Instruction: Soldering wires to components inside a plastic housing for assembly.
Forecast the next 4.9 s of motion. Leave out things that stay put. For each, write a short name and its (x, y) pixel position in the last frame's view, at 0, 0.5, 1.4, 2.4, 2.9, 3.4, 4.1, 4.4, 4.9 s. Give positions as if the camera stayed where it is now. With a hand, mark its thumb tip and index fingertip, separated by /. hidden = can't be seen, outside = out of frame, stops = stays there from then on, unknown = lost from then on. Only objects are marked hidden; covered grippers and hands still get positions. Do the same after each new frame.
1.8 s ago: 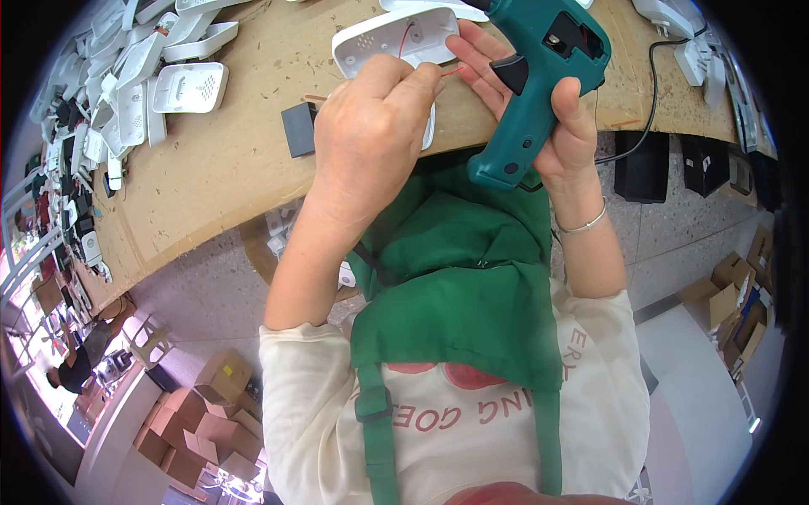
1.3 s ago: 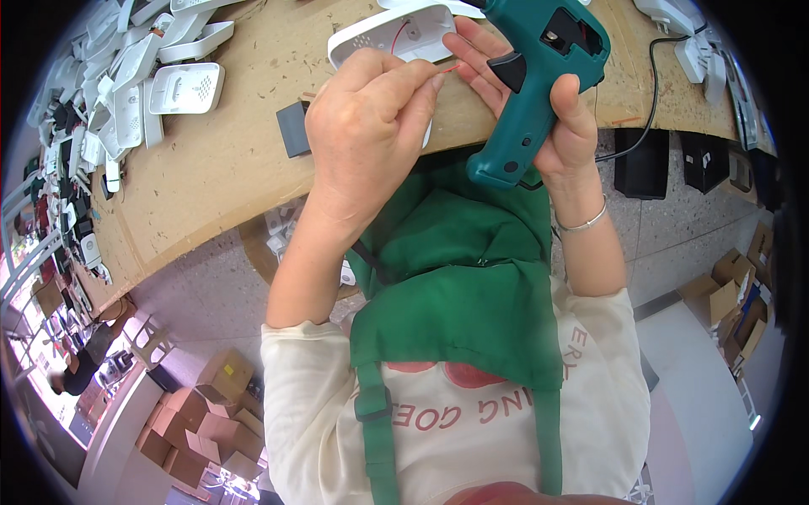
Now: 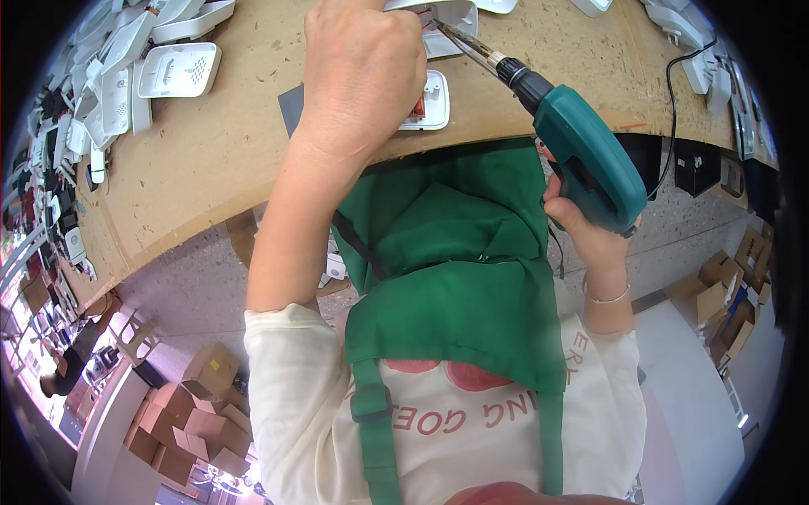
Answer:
teal soldering gun: (582, 149) (577, 143) (565, 149) (576, 150) (572, 148) (573, 149) (575, 152) (603, 172) (595, 85)
left hand: (415, 27)/(412, 27) (414, 27)/(411, 27) (413, 25)/(410, 24) (409, 24)/(416, 15) (409, 22)/(415, 12) (408, 25)/(414, 15) (411, 21)/(413, 14) (410, 23)/(410, 18) (414, 50)/(409, 21)
right hand: (540, 204)/(560, 165) (534, 201)/(563, 143) (531, 204)/(566, 131) (531, 202)/(569, 133) (529, 201)/(565, 132) (530, 205)/(565, 132) (528, 204)/(564, 134) (554, 223)/(579, 148) (638, 125)/(551, 19)

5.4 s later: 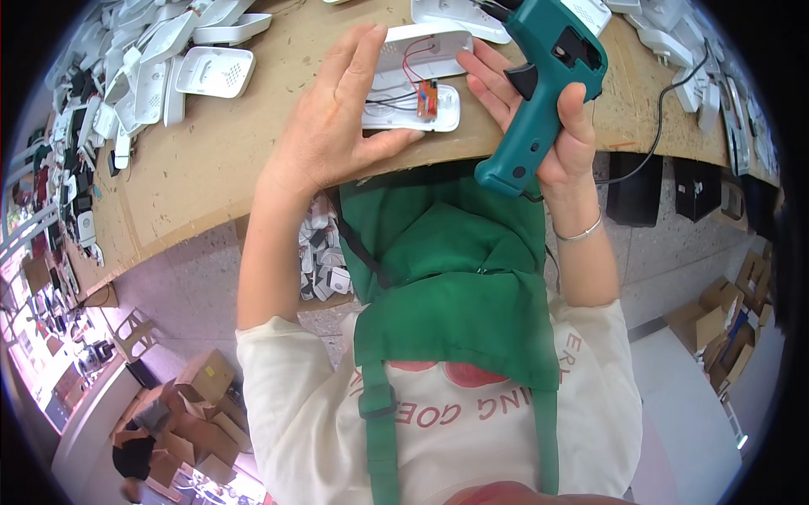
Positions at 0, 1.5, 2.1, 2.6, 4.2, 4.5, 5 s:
teal soldering gun: (550, 76) (593, 65) (584, 80) (594, 80) hidden hidden hidden
white plastic housing shell: (458, 14) (474, 23) (448, 16) (481, 50) hidden hidden hidden
white cover with circuit board, wires and black block: hidden hidden (112, 125) (119, 119) (314, 91) (325, 89) (336, 100)
left hand: (412, 135)/(396, 35) (446, 12)/outside (446, 24)/outside (137, 133)/(117, 130) (338, 134)/(328, 116) (334, 79)/(332, 61) (351, 83)/(353, 72)
right hand: (584, 86)/(506, 34) (621, 89)/(561, 15) (616, 103)/(561, 24) (618, 103)/(571, 32) unknown

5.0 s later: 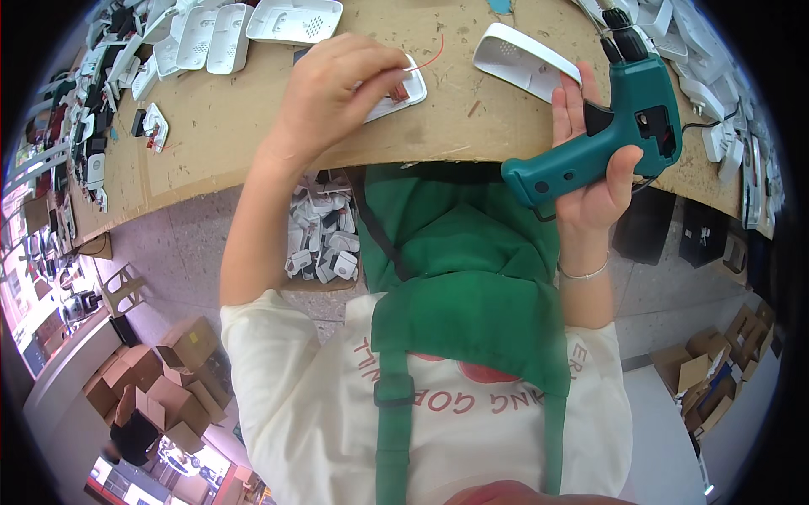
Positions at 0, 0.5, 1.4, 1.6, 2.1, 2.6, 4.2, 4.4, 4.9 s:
teal soldering gun: hidden hidden (620, 107) (606, 95) (599, 96) (614, 107) (603, 170) stops
white plastic housing shell: hidden hidden (521, 55) (503, 53) (490, 55) (501, 61) (493, 64) stops
white cover with circuit board, wires and black block: (389, 91) (380, 77) (395, 104) (436, 139) (473, 140) (485, 139) (450, 126) stops
left hand: (399, 79)/(403, 68) (435, 93)/(441, 79) (434, 69)/(431, 59) (465, 91)/(466, 80) (499, 86)/(499, 76) (497, 68)/(501, 50) (469, 55)/(473, 48) stops

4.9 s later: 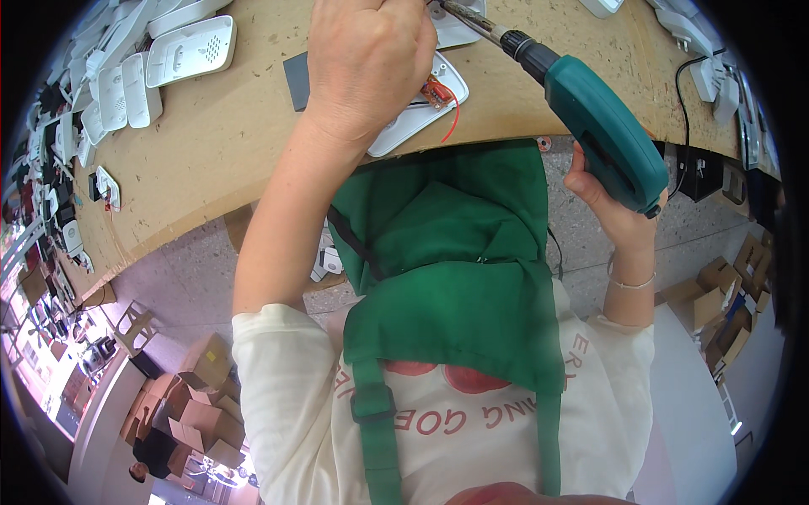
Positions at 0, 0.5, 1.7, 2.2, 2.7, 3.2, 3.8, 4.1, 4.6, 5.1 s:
teal soldering gun: (599, 126) (601, 128) (598, 122) (596, 124) (631, 135) (588, 80) (592, 84) (605, 91) (641, 143) (598, 159)
white plastic housing shell: (450, 19) (448, 18) (443, 15) (432, 11) (419, 7) (404, 5) (380, 4) (380, 4) (380, 4) (408, 6)
white cover with circuit board, wires and black block: (420, 106) (420, 106) (420, 106) (420, 106) (420, 106) (420, 106) (418, 91) (410, 87) (405, 88) (396, 99)
left hand: (419, 13)/(421, 4) (418, 13)/(417, 3) (417, 11)/(418, 2) (402, 7)/outside (393, 5)/outside (388, 8)/outside (419, 87)/(434, 72) (425, 46)/(427, 33) (409, 34)/(403, 31) (391, 18)/(388, 14)
right hand: (559, 182)/(585, 124) (561, 185)/(583, 145) (556, 184)/(575, 133) (550, 182)/(572, 143) (589, 200)/(592, 112) (633, 124)/(539, 20) (637, 130)/(545, 25) (655, 141)/(563, 41) (630, 207)/(591, 114) (546, 211)/(574, 144)

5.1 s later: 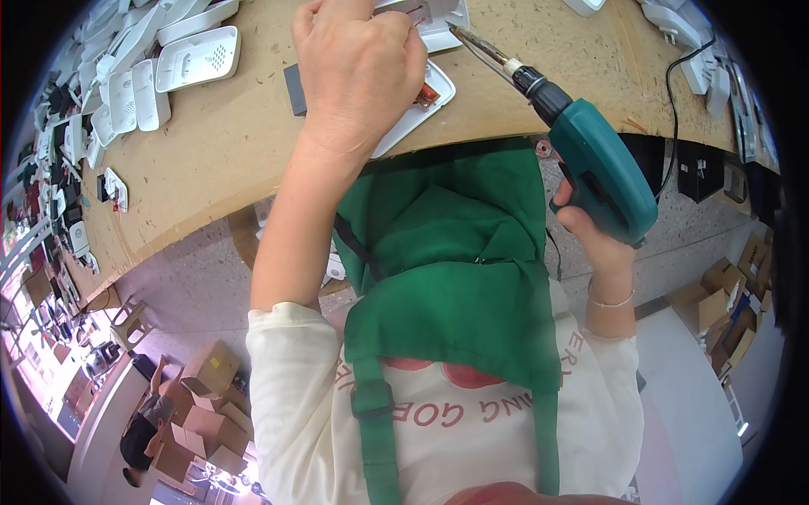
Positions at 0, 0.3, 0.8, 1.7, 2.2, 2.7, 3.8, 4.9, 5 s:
teal soldering gun: (597, 164) (583, 149) (574, 138) (567, 133) (581, 136) (575, 132) (576, 132) (609, 98) (591, 76)
right hand: (549, 213)/(574, 151) (539, 205)/(567, 137) (530, 195)/(559, 135) (533, 193)/(562, 125) (537, 198)/(566, 132) (535, 192)/(566, 126) (539, 192)/(562, 145) (650, 142)/(562, 39) (635, 112)/(538, 19)

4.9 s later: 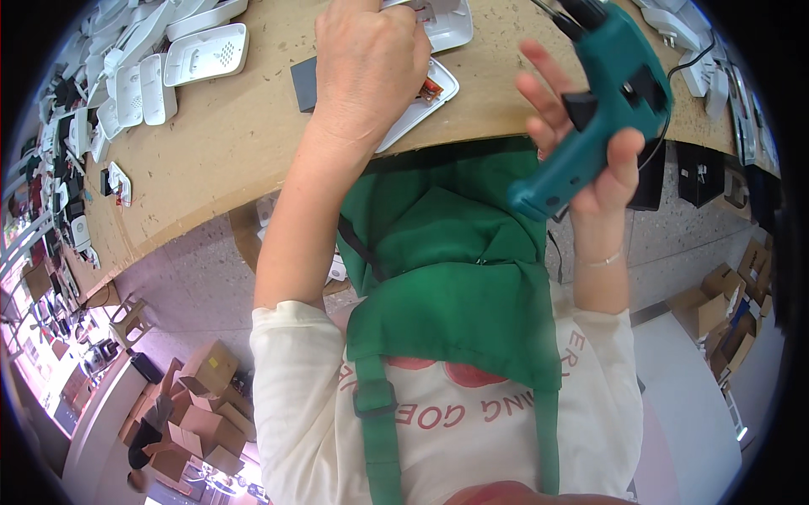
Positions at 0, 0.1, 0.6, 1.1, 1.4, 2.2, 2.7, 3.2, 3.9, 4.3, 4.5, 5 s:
teal soldering gun: (609, 101) (592, 80) (576, 58) (636, 61) (608, 54) (568, 78) (547, 62) (536, 51) (520, 51) (507, 54) stops
white plastic housing shell: (434, 21) (427, 21) (443, 29) (296, 129) hidden hidden hidden hidden hidden hidden hidden hidden
white cover with circuit board, wires and black block: (417, 105) (417, 105) (440, 87) (289, 176) hidden hidden hidden hidden hidden hidden hidden hidden
left hand: (414, 23)/(411, 23) (421, 31)/(415, 22) (432, 108)/(418, 6) (284, 180)/(277, 135) (294, 234)/(277, 216) (597, 128)/(588, 95) (572, 100)/(545, 71) (572, 101)/(540, 73) (556, 93)/(524, 67) (547, 96)/(511, 70) (546, 100)/(506, 76) (555, 102)/(507, 80)
right hand: (649, 143)/(564, 44) (634, 115)/(541, 25) (607, 71)/(527, 21) (661, 96)/(603, 25) (647, 84)/(560, 33) (698, 240)/(712, 196) unknown

